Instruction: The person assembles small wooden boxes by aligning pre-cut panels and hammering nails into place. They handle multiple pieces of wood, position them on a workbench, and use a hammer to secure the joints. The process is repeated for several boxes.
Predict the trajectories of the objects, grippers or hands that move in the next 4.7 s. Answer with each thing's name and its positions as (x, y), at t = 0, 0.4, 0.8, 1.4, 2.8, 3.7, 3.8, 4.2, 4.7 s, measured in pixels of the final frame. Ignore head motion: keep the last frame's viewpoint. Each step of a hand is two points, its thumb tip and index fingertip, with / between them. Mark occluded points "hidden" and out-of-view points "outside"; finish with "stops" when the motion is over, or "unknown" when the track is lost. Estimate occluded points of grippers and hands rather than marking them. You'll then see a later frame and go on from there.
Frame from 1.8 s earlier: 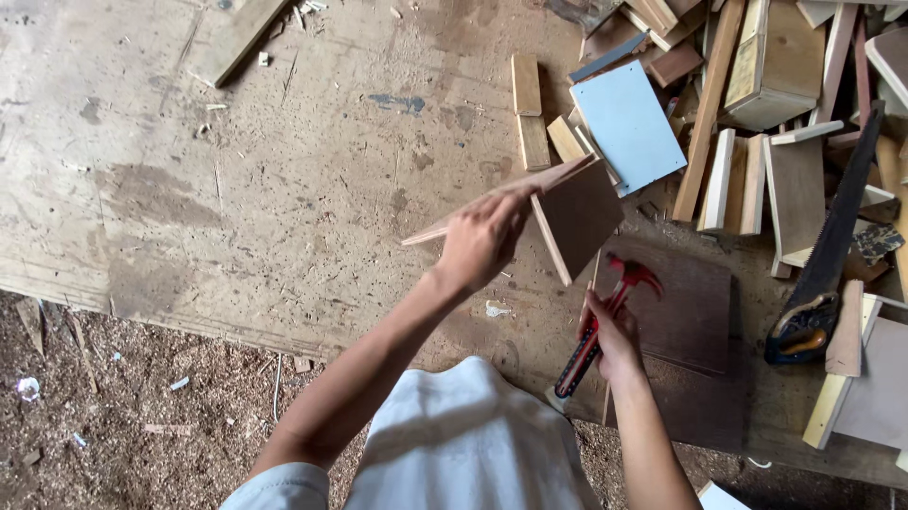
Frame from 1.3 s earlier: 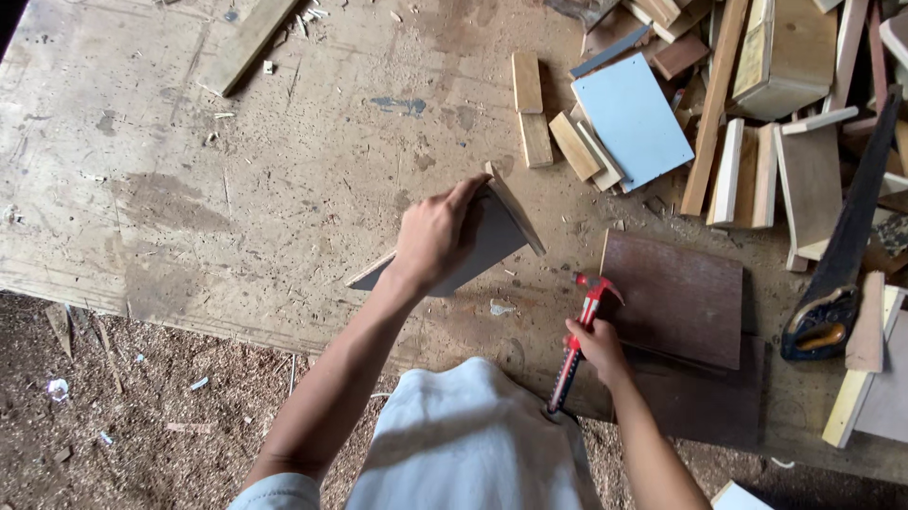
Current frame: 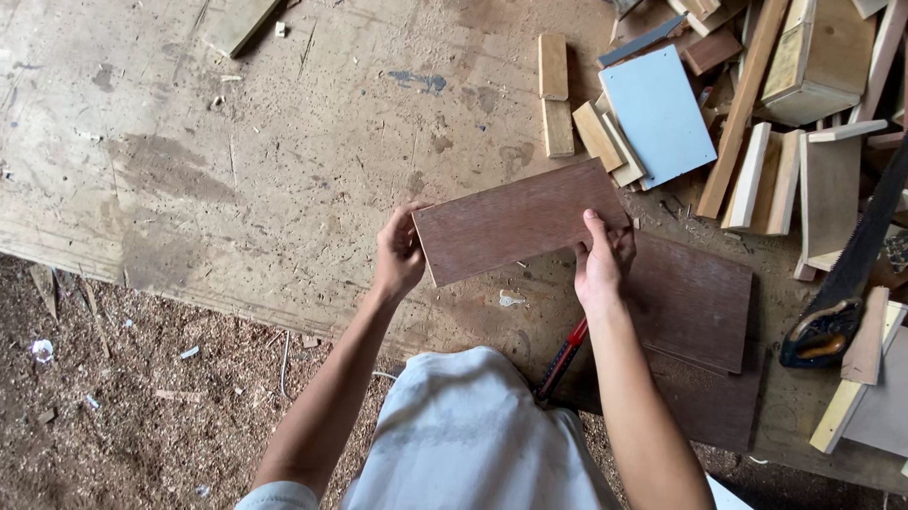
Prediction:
joined brown plywood panels: (516, 222) (527, 243) (526, 220) (556, 237) (557, 251) (566, 213) stops
left hand: (431, 239)/(433, 209) (452, 282)/(454, 275) (497, 302)/(496, 284) (509, 313)/(503, 286) (502, 153)/(522, 152) (488, 211)/(488, 195) (493, 224)/(483, 201) (498, 233)/(483, 217) (496, 232)/(483, 218)
right hand: (589, 218)/(604, 216) (579, 224)/(577, 218) (579, 246)/(589, 240) (576, 276)/(568, 256) (592, 265)/(613, 226) (577, 233)/(599, 167) (576, 241)/(594, 171) (573, 249)/(585, 177) (573, 249)/(585, 178)

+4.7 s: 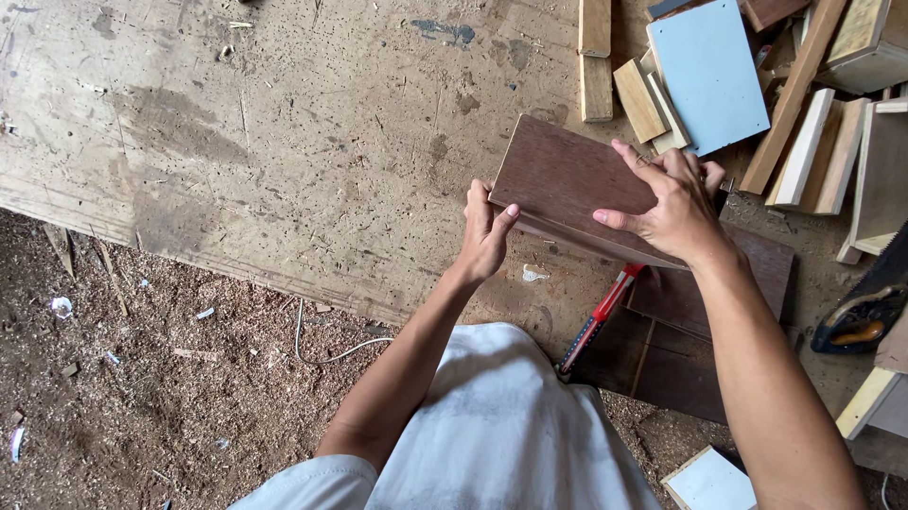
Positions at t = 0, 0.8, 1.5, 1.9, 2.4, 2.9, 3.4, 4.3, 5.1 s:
joined brown plywood panels: (589, 193) (590, 191) (594, 182) (593, 183) (604, 184) (599, 171) (533, 167) (542, 184) (618, 199)
left hand: (516, 208)/(502, 190) (504, 193)/(502, 196) (499, 181)/(467, 158) (499, 183)/(483, 164) (511, 185)/(508, 175) (511, 171)/(490, 154) (465, 176)/(452, 156) (473, 182)/(458, 172) (513, 211)/(482, 194)
right hand: (599, 229)/(618, 149) (668, 206)/(707, 152) (659, 238)/(669, 227) (641, 232)/(669, 227) (645, 236)/(680, 221) (670, 289)/(675, 280) (703, 250)/(705, 245) (735, 230)/(736, 233) (514, 193)/(514, 183)

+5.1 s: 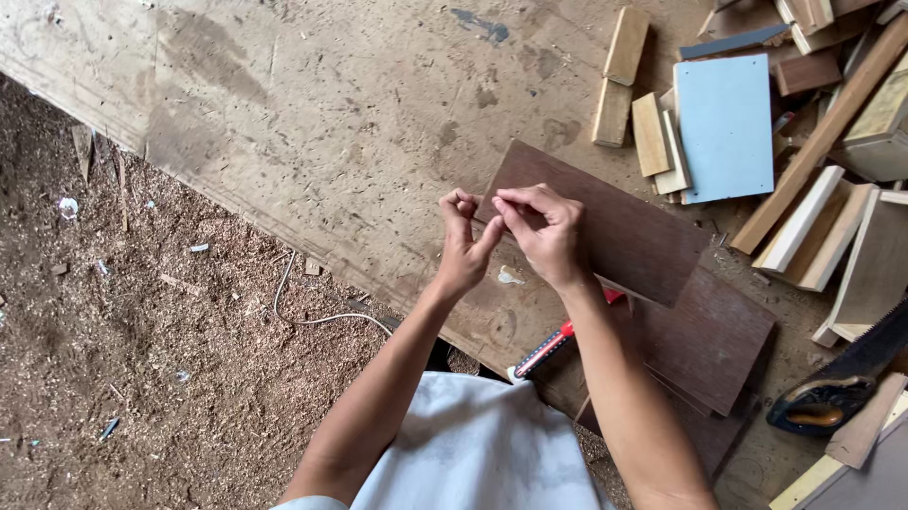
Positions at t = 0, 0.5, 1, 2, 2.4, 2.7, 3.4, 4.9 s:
red claw hammer: (566, 331) (566, 331) (566, 331) (566, 331) (566, 331) (566, 331) (601, 328) (521, 174)
joined brown plywood panels: (603, 228) (561, 228) (581, 217) (575, 217) (581, 216) (580, 213) (588, 218) (584, 232)
small nail: (494, 201) (464, 211) (472, 204) (481, 206) (481, 204) (482, 205) (482, 206) (473, 202)
left hand: (500, 219)/(474, 196) (475, 226)/(463, 205) (477, 210)/(475, 197) (482, 221)/(477, 199) (483, 213)/(484, 200) (480, 210)/(484, 203) (481, 213)/(484, 208) (477, 225)/(477, 207)
right hand: (497, 200)/(499, 191) (469, 211)/(468, 205) (477, 206)/(478, 200) (482, 207)/(484, 203) (483, 206)/(484, 202) (557, 249)/(560, 243) (580, 322)/(595, 319) (480, 201)/(501, 178)

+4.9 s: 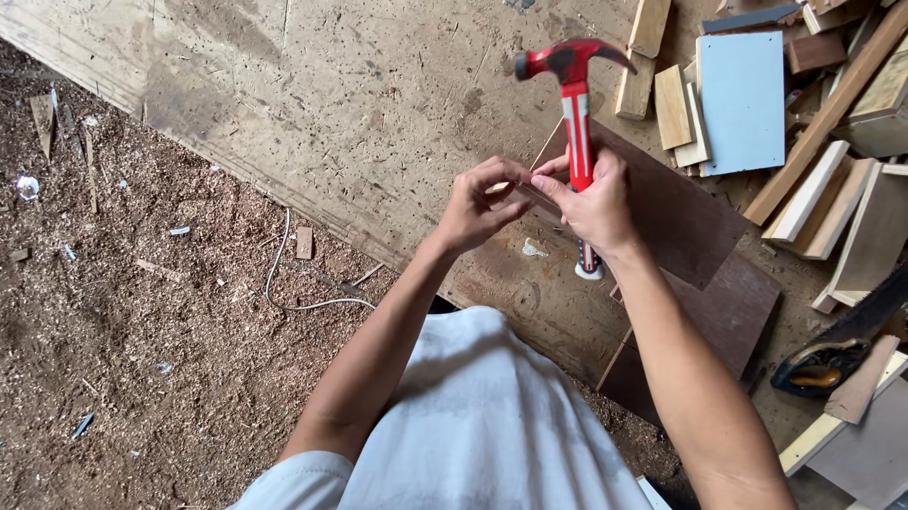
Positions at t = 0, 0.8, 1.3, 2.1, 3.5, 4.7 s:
red claw hammer: (579, 149) (594, 143) (596, 142) (593, 144) (591, 148) (613, 223)
left hand: (533, 199)/(532, 181) (539, 196)/(530, 166) (533, 189)/(531, 171) (539, 186)/(531, 166) stops
right hand: (538, 175)/(560, 152) (546, 163)/(577, 148) (547, 163)/(578, 148) (544, 171)/(570, 149) (543, 174)/(568, 152) (606, 239)/(616, 229)

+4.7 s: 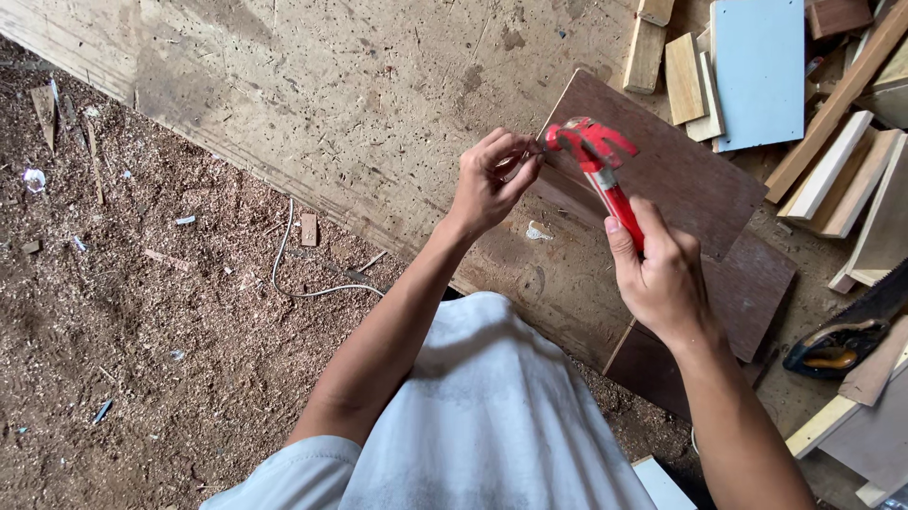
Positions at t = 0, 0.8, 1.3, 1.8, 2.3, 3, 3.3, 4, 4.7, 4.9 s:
red claw hammer: (617, 203) (611, 219) (609, 206) (652, 113) (641, 119) (618, 201) (601, 231) (640, 244) (624, 239) (585, 224)
joined brown plywood panels: (653, 170) (652, 170) (650, 170) (637, 168) (633, 170) (650, 172) stops
left hand: (535, 160)/(536, 149) (531, 160)/(534, 150) (540, 180)/(534, 135) (531, 168)/(534, 146) (525, 157)/(532, 150) stops
right hand: (610, 220)/(620, 209) (599, 237)/(611, 233) (604, 228)/(616, 227) (580, 158)/(646, 127) (573, 165)/(643, 135) (615, 214)/(618, 228) (602, 240)/(610, 239) (626, 264)/(633, 241) (598, 255)/(603, 229) (575, 234)/(584, 235)

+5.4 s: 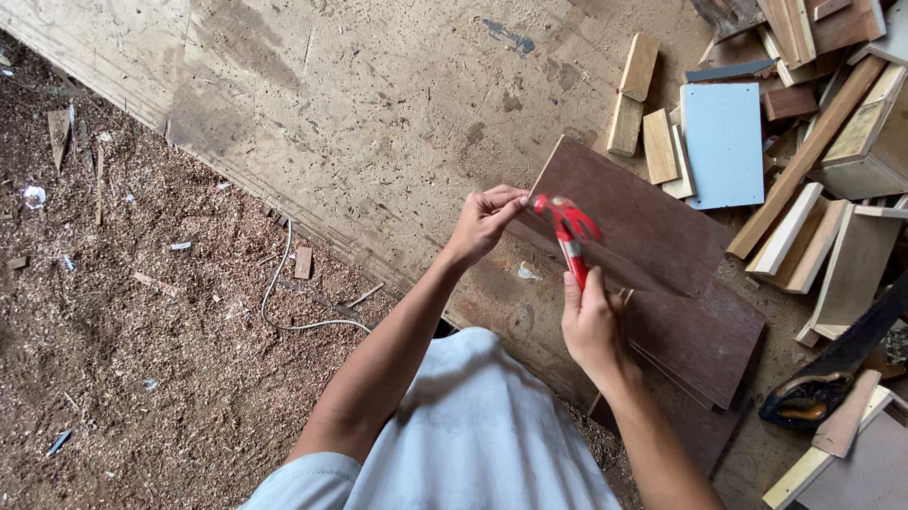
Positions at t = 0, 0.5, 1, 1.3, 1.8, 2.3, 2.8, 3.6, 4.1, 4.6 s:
red claw hammer: (576, 261) (583, 257) (632, 206) (616, 205) (611, 200) (605, 182) (605, 189) (567, 305) (565, 310) (578, 306)
joined brown plywood panels: (631, 220) (631, 209) (630, 213) (629, 215) (619, 197) (590, 151) (592, 147) (595, 150) stops
left hand: (525, 201)/(535, 199) (526, 201)/(534, 197) (528, 221)/(537, 217) (540, 242)/(543, 221) (542, 237)/(550, 233) (528, 225)/(542, 221) (514, 206)/(508, 230) (520, 212)/(515, 231) stops
right hand: (579, 269)/(579, 268) (573, 273)/(576, 280) (568, 225)/(640, 190) (568, 227)/(622, 217) (564, 227)/(618, 217) (547, 200)/(636, 162) (573, 189)/(614, 180) (577, 287)/(554, 303) (575, 291)/(551, 306) (593, 291)/(566, 307)

